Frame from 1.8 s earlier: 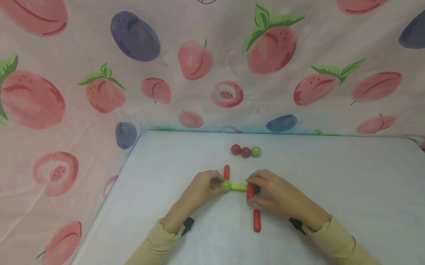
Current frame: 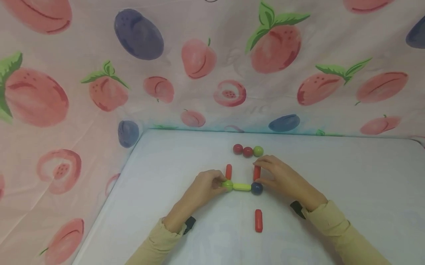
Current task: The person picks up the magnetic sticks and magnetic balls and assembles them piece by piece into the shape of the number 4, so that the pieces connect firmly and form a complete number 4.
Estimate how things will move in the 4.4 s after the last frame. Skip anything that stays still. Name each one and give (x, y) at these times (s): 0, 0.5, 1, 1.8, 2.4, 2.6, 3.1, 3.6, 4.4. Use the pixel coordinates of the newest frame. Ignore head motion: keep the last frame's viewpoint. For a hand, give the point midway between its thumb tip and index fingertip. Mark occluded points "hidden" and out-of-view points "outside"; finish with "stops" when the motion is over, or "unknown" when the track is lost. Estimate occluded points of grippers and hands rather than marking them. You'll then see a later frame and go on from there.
right hand: (257, 175) (257, 175) (258, 176) (257, 176) (255, 169) (255, 166) (257, 160) (257, 155) (258, 155)

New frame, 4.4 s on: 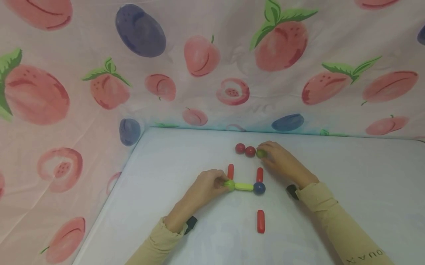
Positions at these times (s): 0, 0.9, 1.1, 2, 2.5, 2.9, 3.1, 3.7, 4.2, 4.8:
green magnetic ball: (262, 153) (262, 155) (261, 155) (258, 151) (250, 152) (243, 154) (240, 155) (235, 158) stops
right hand: (261, 155) (261, 155) (261, 155) (257, 152) (249, 154) (242, 157) (239, 157) (234, 160) stops

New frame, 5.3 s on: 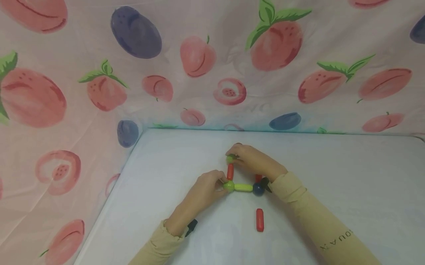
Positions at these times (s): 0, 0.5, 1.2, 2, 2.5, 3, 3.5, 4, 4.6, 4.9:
red magnetic ball: hidden hidden hidden (248, 151) (249, 152) (250, 153) (251, 153) (253, 154) (254, 155) (255, 156)
right hand: (230, 161) (230, 160) (234, 159) (243, 156) (246, 155) (247, 155) (248, 154) (251, 155) stops

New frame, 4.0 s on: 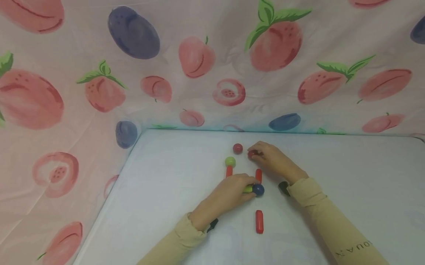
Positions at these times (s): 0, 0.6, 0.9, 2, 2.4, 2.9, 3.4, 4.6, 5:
right hand: (250, 156) (252, 157) (253, 158) (254, 163) (253, 163) (252, 163) (256, 164) (260, 183) (261, 193)

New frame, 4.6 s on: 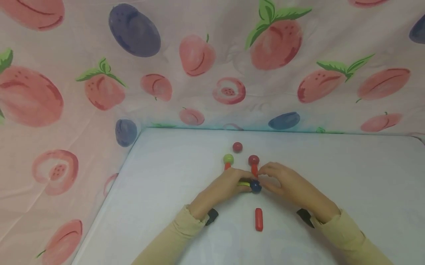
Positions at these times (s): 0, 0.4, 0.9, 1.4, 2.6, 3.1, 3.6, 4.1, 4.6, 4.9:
red magnetic stick: (259, 219) (259, 219) (259, 219) (259, 219) (259, 219) (258, 214) (258, 207) (258, 204) stops
right hand: (260, 182) (261, 191) (260, 202) (257, 215) (257, 222) (257, 216) (258, 209) (257, 206) stops

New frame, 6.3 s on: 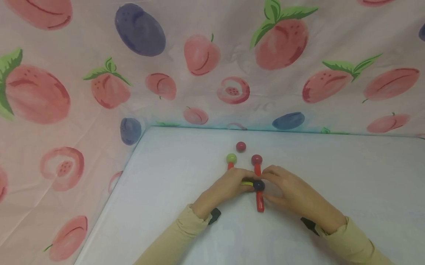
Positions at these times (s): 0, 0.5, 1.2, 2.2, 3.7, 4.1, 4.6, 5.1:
red magnetic ball: (241, 147) (241, 147) (241, 147) (241, 147) (241, 148) (242, 149) (245, 150) (250, 151)
right hand: (262, 189) (258, 177) (255, 164) (249, 151) (243, 149) (243, 150) (246, 151) (250, 153)

